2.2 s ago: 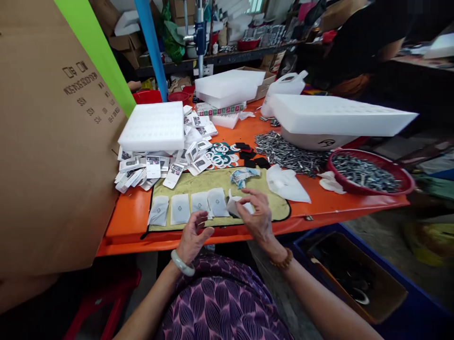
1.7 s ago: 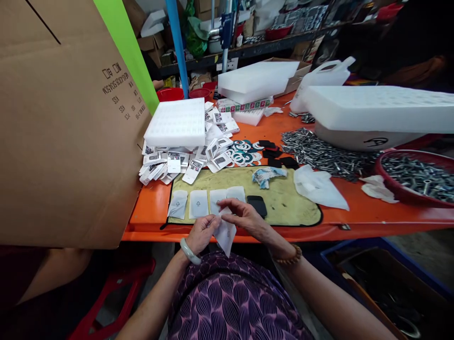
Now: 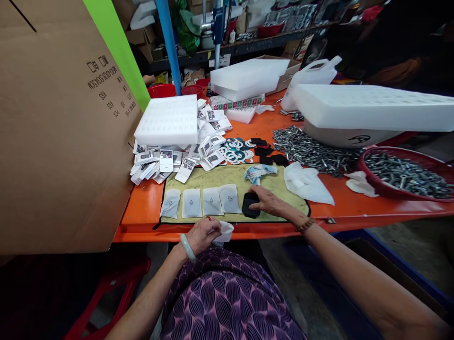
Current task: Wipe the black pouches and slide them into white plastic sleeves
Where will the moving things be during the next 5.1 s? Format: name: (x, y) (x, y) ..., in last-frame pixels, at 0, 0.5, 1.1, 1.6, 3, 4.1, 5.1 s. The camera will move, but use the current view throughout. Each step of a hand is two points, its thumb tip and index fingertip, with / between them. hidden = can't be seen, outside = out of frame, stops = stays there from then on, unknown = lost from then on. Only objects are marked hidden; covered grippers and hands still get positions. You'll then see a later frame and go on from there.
black pouch: (250, 205) (230, 211) (224, 210) (232, 217) hidden hidden hidden
white plastic sleeve: (223, 232) (222, 235) (223, 236) (233, 236) (252, 198) stops
left hand: (221, 232)/(223, 236) (223, 228)/(222, 231) (225, 223)/(219, 225) (228, 225)/(223, 228) (169, 216)/(169, 215) (168, 206)/(170, 200) (182, 208)/(170, 200)
right hand: (250, 205)/(249, 196) (230, 212)/(230, 203) (236, 223)/(241, 221) (242, 221)/(248, 222) (260, 192)/(264, 189) (263, 193)/(264, 192) (264, 197)/(266, 193)

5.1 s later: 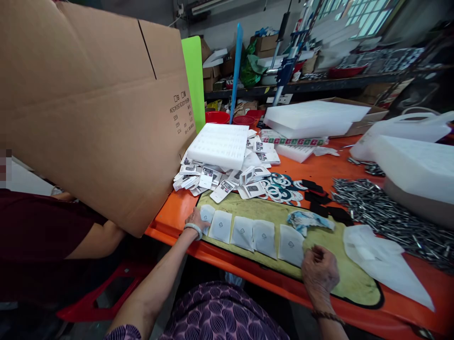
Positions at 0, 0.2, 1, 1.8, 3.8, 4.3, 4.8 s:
pouch in white sleeve: (206, 218) (206, 218) (203, 220) (183, 229) hidden hidden hidden
pouch in white sleeve: (221, 226) (221, 226) (220, 227) (202, 237) hidden hidden hidden
left hand: (210, 225)/(200, 213) (207, 221)/(201, 214) (208, 220)/(202, 218) (192, 235)/(189, 231) unknown
right hand: (309, 251)/(313, 248) (309, 251)/(312, 248) (224, 214)/(224, 210) (196, 219)/(203, 223) (205, 251)/(207, 252) (232, 250)/(231, 250) (261, 234)/(272, 226)

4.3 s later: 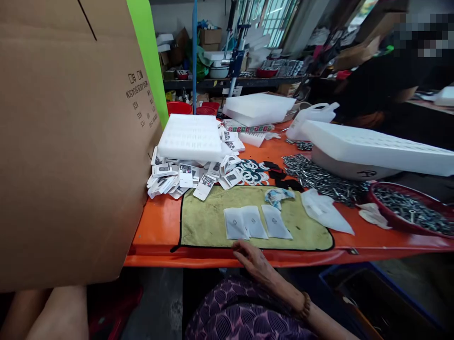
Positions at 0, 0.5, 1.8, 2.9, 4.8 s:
pouch in white sleeve: (235, 223) (235, 223) (231, 222) (171, 268) hidden
pouch in white sleeve: (253, 222) (252, 220) (240, 225) (184, 269) hidden
right hand: (235, 251)/(234, 250) (252, 223)/(258, 211) (242, 216)/(246, 221) (194, 266)/(197, 261) (276, 224)/(282, 217)

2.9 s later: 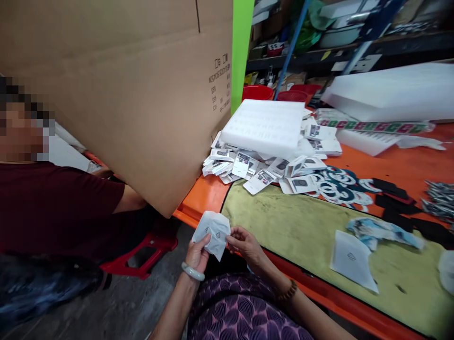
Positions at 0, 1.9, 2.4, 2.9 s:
white plastic sleeve: (353, 260) (350, 253) (348, 248) (293, 234)
right hand: (226, 236)/(230, 236) (352, 257)/(371, 254) (345, 254)/(377, 249) (295, 241)/(303, 230)

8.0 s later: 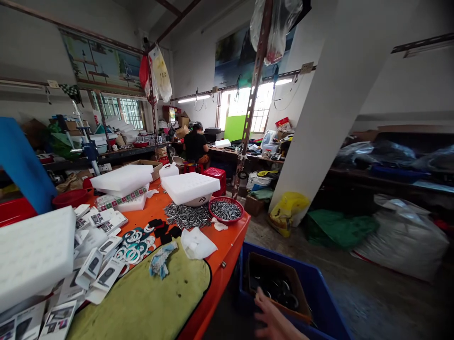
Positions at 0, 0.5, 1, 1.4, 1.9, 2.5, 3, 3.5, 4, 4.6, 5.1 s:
blue and white wiping rag: (162, 260) (162, 260) (162, 260) (162, 260) (162, 260) (157, 265) (151, 267) (165, 248) (167, 259) (165, 274) (166, 273)
right hand: (258, 303)/(249, 297) (190, 289)/(170, 293) outside outside outside (153, 264)/(156, 248) (152, 267)/(151, 265) (169, 244)/(164, 240) (172, 254)/(166, 251) (165, 270)/(164, 264) (166, 270)/(164, 263)

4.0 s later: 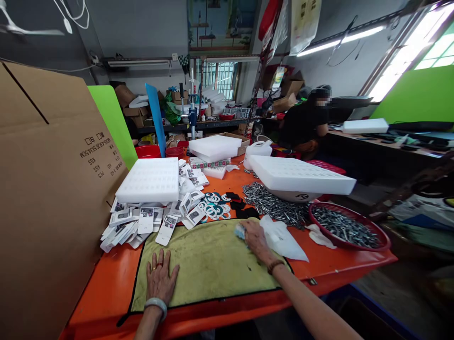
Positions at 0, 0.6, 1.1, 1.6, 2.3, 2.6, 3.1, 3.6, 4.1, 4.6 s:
blue and white wiping rag: (240, 231) (235, 242) stops
right hand: (248, 231)/(241, 224) (239, 240)/(236, 233) stops

